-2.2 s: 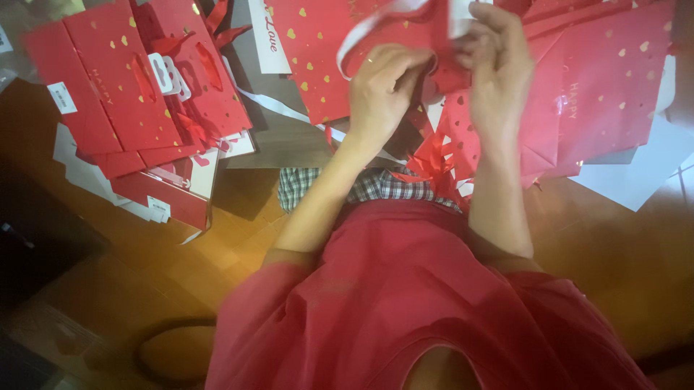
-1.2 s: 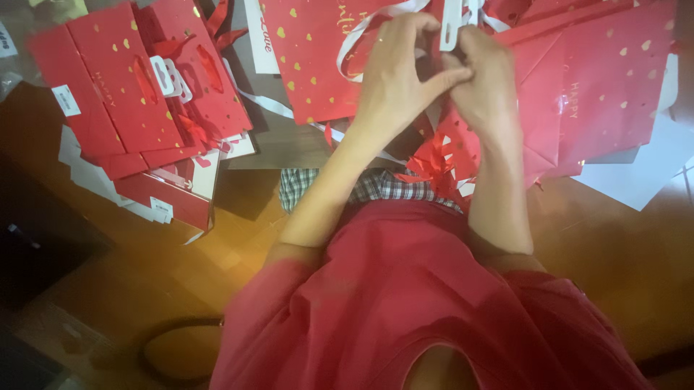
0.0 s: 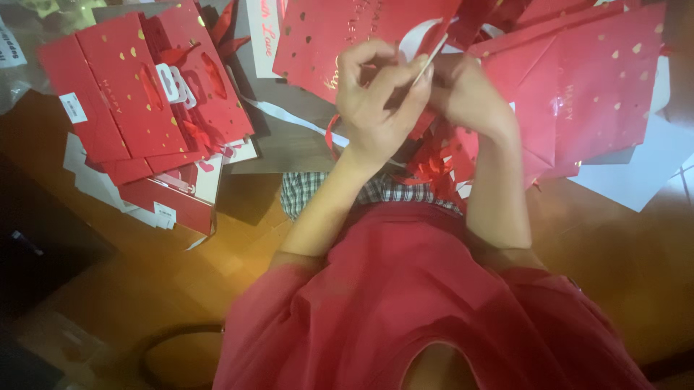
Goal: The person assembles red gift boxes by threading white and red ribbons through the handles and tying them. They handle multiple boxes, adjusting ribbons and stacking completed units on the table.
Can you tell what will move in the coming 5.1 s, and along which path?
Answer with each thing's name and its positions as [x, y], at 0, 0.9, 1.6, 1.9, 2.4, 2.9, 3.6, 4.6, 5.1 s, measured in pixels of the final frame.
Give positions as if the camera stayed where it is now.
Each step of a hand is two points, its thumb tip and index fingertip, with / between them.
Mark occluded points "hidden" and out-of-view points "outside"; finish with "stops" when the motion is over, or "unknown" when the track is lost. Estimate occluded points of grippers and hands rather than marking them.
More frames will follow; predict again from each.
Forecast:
red gift bag with gold hearts: [352, 38] [518, 139] [512, 133] stops
cream Packed with Love gift bag: [264, 38] [264, 38] [331, 38] [313, 41] [308, 42] [322, 33] [328, 37] [319, 32] [322, 32]
red satin ribbon: [331, 130] [331, 130] [331, 130] [345, 129] [381, 128] [391, 128] [366, 148] stops
red heart-shaped tag: hidden hidden hidden [363, 127] [393, 108] [428, 86] hidden hidden hidden
left hand: [424, 74]/[417, 68] [409, 49]/[407, 16] [406, 52]/[386, 10] [382, 41]/[379, 9] [375, 53]/[375, 9] [401, 48]/[390, 9] [416, 37]/[404, 29] [436, 65]/[435, 55] [422, 35]/[415, 21]
right hand: [421, 82]/[415, 70] [587, 87]/[592, 65] [451, 45]/[445, 28] [388, 125]/[394, 114] [418, 101]/[416, 89] [438, 36]/[434, 37] [446, 40]/[451, 27] [452, 53]/[454, 44] [452, 39]/[454, 31]

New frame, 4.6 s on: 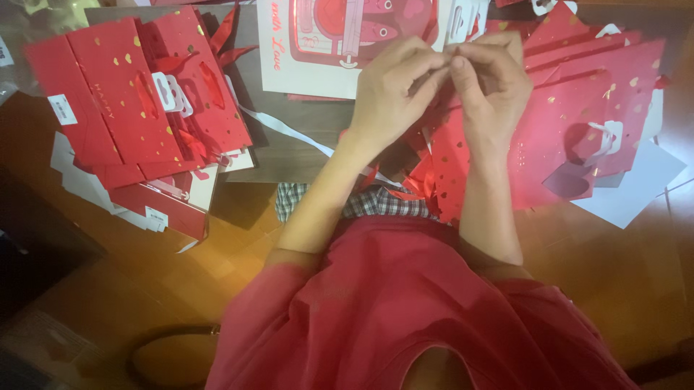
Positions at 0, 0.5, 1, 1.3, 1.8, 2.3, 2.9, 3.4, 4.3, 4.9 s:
cream Packed with Love gift bag: [345, 32] [344, 32] [344, 36] [351, 40] [342, 40] [313, 47] [327, 48] [344, 49] stops
red heart-shaped tag: hidden hidden [433, 35] [419, 29] [398, 21] [378, 13] hidden hidden [424, 26] hidden
left hand: [443, 71]/[442, 61] [429, 40]/[422, 26] [385, 48]/[382, 47] [395, 39]/[391, 34] [401, 38]/[398, 35] [322, 10]/outside [391, 43]/[387, 40] [404, 54]/[405, 48] [409, 57]/[412, 38] [398, 60]/[398, 56]
right hand: [458, 60]/[461, 51] [458, 46]/[460, 38] [439, 53]/[442, 41] [453, 49]/[455, 38] [417, 63]/[417, 49] [453, 60]/[444, 48] [436, 53]/[434, 35] [441, 58]/[443, 30] [434, 69]/[438, 38] [418, 75]/[416, 54]

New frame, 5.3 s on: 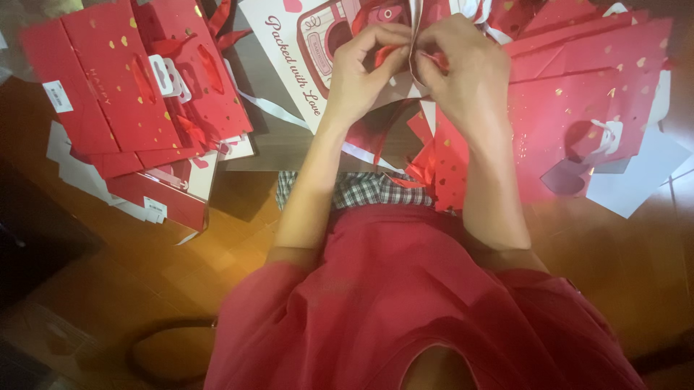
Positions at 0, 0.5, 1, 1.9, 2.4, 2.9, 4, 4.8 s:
cream Packed with Love gift bag: [345, 43] [345, 43] [343, 43] [344, 43] [343, 53] [361, 71] [351, 68] [352, 63]
left hand: [405, 53]/[407, 43] [405, 48]/[409, 34] [403, 52]/[407, 40] [396, 49]/[395, 48] [408, 16]/outside [402, 35]/[408, 35] [399, 36]/[397, 21] [407, 36]/[406, 20]
right hand: [424, 55]/[426, 45] [423, 48]/[426, 36] [422, 50]/[424, 42] [445, 41]/[442, 34] [432, 54]/[438, 41] [443, 41]/[434, 14] [424, 28]/[429, 19] [428, 24]/[436, 20]

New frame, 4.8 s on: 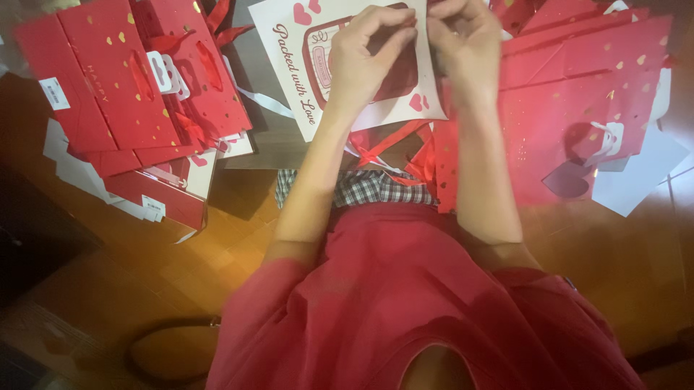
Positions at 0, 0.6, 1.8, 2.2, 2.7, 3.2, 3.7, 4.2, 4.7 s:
cream Packed with Love gift bag: [352, 60] [359, 57] [355, 30] [356, 24] [361, 26] [361, 26] [373, 26] [369, 25] [368, 24]
red heart-shaped tag: hidden hidden hidden hidden hidden hidden [380, 56] [376, 61] [390, 43]
left hand: [408, 32]/[407, 17] [395, 39]/[397, 41] [409, 27]/[420, 5] [413, 31]/[412, 29] [413, 47]/[421, 38] [417, 52]/[420, 40] [371, 37]/[374, 30] [370, 78]/[360, 52] [356, 68]/[372, 43]
right hand: [430, 20]/[438, 16] outside [428, 48]/[427, 36] [436, 58]/[436, 55] [438, 57]/[441, 53] [442, 31]/[449, 40] [455, 38]/outside [437, 53]/[436, 43] [438, 53]/[437, 44]

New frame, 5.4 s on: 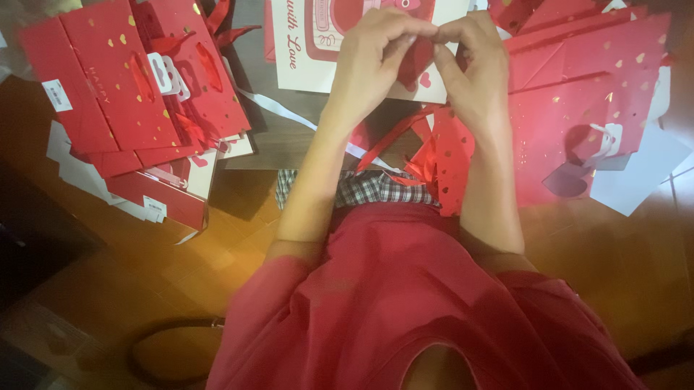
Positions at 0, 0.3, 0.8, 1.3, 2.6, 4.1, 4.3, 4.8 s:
cream Packed with Love gift bag: [363, 27] [364, 27] [361, 27] [362, 31] [355, 42] [351, 44] [353, 44] [363, 45]
red satin ribbon: [390, 135] [390, 135] [390, 135] [390, 135] [390, 135] [452, 97] [433, 48] hidden
left hand: [408, 35]/[426, 24] [417, 40]/[417, 30] [419, 39]/[421, 32] outside/[426, 2] outside [410, 73]/[408, 12] [409, 72]/[406, 12] [429, 98]/[424, 86]
right hand: [439, 50]/[439, 41] [437, 56]/[437, 42] [433, 49]/[431, 35] [442, 53]/outside [464, 6]/outside [478, 73]/[474, 56] [473, 29]/[466, 1] [438, 66]/[430, 77]

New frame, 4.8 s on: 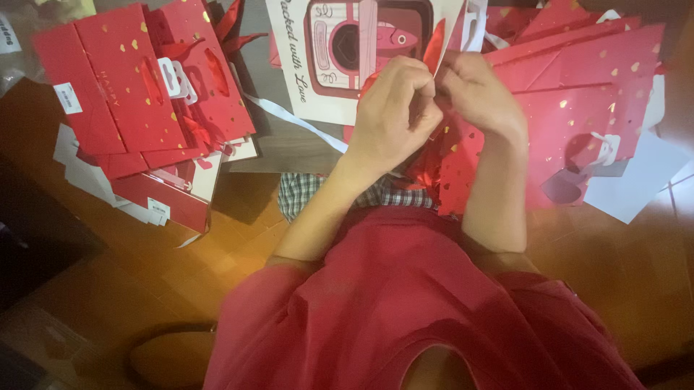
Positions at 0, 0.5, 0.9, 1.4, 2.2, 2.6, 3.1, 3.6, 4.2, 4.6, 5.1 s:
cream Packed with Love gift bag: [363, 52] [351, 53] [336, 53] [319, 49] [323, 56] [340, 60] [371, 57] [521, 121] stops
cream Packed with Love gift bag: hidden hidden hidden hidden [432, 97] [432, 97] [432, 97] [356, 41] [359, 38] [352, 32] [351, 33]
red satin ribbon: hidden hidden hidden hidden hidden hidden [353, 134] [401, 183] stops
left hand: [427, 102]/[423, 89] [409, 82]/[395, 70] [395, 77]/[377, 68] [370, 73]/[348, 73] [356, 87]/[334, 87] [336, 95]/[307, 98] [461, 106]/[457, 42] [407, 47]/[412, 17] [425, 41]/[425, 7] [412, 27]/[404, 1] [425, 49]/[419, 34]
right hand: [437, 71]/[429, 82] [468, 36]/outside [447, 52]/outside [447, 55]/outside [488, 26]/outside [488, 26]/outside [471, 60]/outside [660, 71]/[667, 51] [472, 64]/[472, 86] [437, 68]/[435, 56] [438, 66]/[430, 26]

